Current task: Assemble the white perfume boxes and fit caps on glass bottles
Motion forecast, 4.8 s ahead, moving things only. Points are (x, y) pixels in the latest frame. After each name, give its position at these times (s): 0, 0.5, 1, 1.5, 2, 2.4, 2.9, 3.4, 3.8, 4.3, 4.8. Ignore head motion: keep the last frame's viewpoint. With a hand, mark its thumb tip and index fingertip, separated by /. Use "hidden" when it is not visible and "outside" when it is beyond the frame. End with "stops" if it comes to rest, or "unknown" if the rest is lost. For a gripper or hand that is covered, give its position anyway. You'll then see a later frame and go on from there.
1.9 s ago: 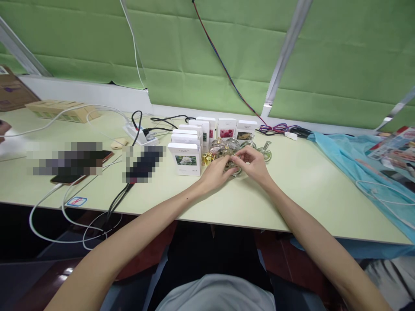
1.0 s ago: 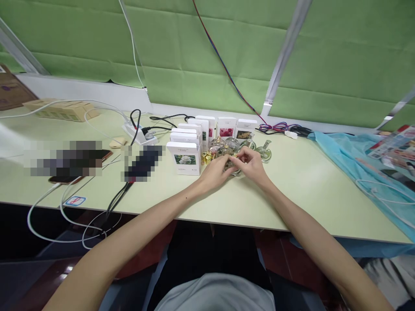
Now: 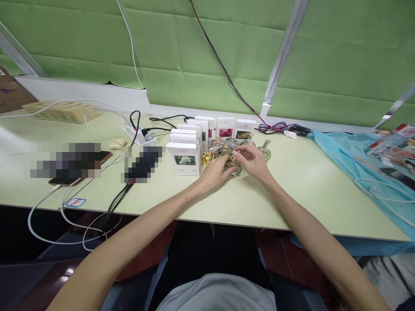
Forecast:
left hand: (237, 167)/(234, 163) (237, 167)/(237, 157) (237, 167)/(235, 161) (237, 177)/(235, 159) (237, 173)/(235, 160) (236, 172)/(235, 160) (234, 170)/(231, 166) (233, 169)/(230, 162) (232, 167)/(229, 161) (224, 169)/(228, 156) (216, 162)/(220, 156)
right hand: (233, 154)/(234, 154) (235, 155)/(232, 157) (233, 156)/(234, 158) (232, 157)/(234, 157) (232, 156)/(233, 157) (232, 156)/(232, 157) (230, 165)/(231, 152) (240, 153)/(237, 157) (248, 155)/(244, 156) (246, 161)/(243, 163) (245, 164)/(241, 166)

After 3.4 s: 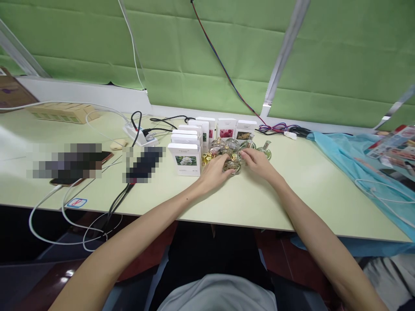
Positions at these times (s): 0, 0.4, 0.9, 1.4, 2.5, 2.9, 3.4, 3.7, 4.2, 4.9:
left hand: (234, 169)/(231, 162) (232, 168)/(230, 161) (225, 169)/(229, 156) (217, 162)/(221, 157) (213, 165)/(219, 161) (217, 165)/(221, 163) (217, 163)/(223, 157) (229, 163)/(232, 150) (226, 168)/(234, 154) (228, 167)/(235, 155)
right hand: (241, 154)/(238, 157) (248, 156)/(245, 156) (247, 161)/(244, 163) (246, 164)/(242, 166) (246, 161)/(247, 166) (246, 156)/(248, 161) (243, 152)/(246, 158) (234, 161)/(234, 160) (229, 167)/(231, 162) (232, 165)/(234, 166)

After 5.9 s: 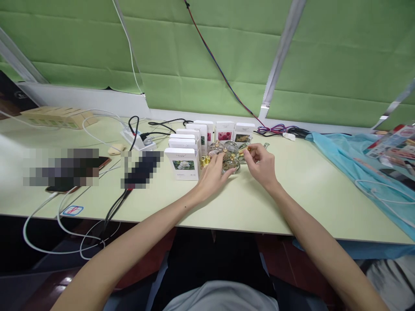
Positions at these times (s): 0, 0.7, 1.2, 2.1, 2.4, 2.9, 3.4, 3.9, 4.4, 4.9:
gold bottle cap: (241, 153) (239, 154) (238, 156) stops
left hand: (233, 169)/(227, 155) (231, 170)/(229, 163) (232, 171)/(231, 164) stops
right hand: (245, 151)/(247, 151) (241, 152)/(243, 153) (239, 154)/(241, 156) (239, 156)/(242, 160) (240, 156)/(243, 160) (238, 158)/(241, 159) (236, 157)/(237, 158) (236, 156)/(235, 157) (234, 156)/(238, 159) (233, 159)/(233, 152)

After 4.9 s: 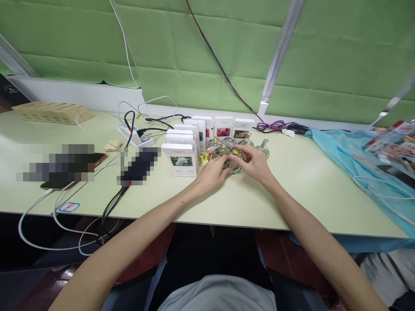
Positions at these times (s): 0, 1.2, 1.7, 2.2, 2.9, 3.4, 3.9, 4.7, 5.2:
left hand: (230, 168)/(231, 163) (230, 168)/(232, 162) (230, 168)/(232, 161) (230, 168)/(232, 162) (230, 169)/(231, 162) (230, 169)/(230, 165) (230, 168)/(229, 165) (227, 165)/(226, 160) (219, 169)/(224, 159)
right hand: (231, 156)/(231, 149) (233, 156)/(232, 152) (232, 156)/(237, 156) (231, 156)/(236, 155) (232, 158)/(235, 156) (229, 157)/(239, 157) (230, 157)/(239, 157) (229, 160)/(233, 156) (221, 164)/(230, 157)

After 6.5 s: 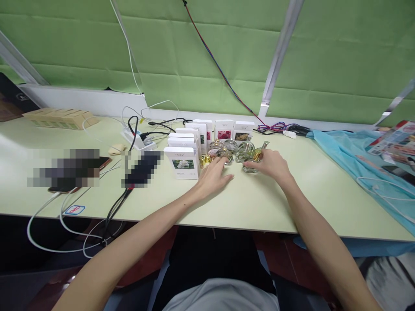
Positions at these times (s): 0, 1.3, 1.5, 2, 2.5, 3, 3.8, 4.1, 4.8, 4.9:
round glass perfume bottle: (251, 164) (257, 160) (258, 160) (258, 160) (262, 158) stops
gold bottle cap: (257, 155) (264, 151) stops
left hand: (232, 175)/(229, 163) (233, 179)/(233, 176) (233, 179)/(232, 176) (233, 179)/(232, 177) (233, 179)/(232, 177) (233, 179)/(232, 178) (233, 179)/(232, 179) (234, 179)/(232, 179) (223, 165)/(221, 150) (223, 164)/(220, 149)
right hand: (244, 163)/(258, 162) (253, 157)/(267, 158) (252, 157)/(266, 159) (254, 148)/(270, 144) (247, 164)/(248, 165) (245, 168)/(247, 168) unknown

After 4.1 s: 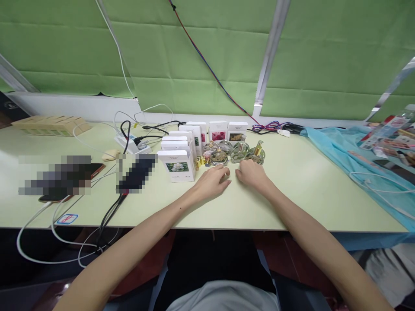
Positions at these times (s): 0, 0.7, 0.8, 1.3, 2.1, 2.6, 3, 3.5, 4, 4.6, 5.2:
round glass perfume bottle: (219, 157) (218, 158) (218, 157) (218, 157) (219, 158) (219, 160) (220, 160) (222, 164) stops
left hand: (230, 180)/(228, 180) (219, 166)/(216, 152) (218, 166)/(215, 151) (218, 167)/(214, 151) (218, 165)/(215, 153) (220, 164)/(218, 156) (220, 165)/(219, 158) (222, 170)/(220, 163) (225, 168)/(221, 163) (225, 167)/(223, 163) (227, 169)/(225, 164)
right hand: (239, 170)/(240, 170) (229, 173)/(226, 173) (229, 174)/(225, 172) (226, 173)/(223, 167) (225, 171)/(225, 172) (226, 168)/(224, 169) (227, 167)/(225, 168) (230, 157)/(230, 156) stops

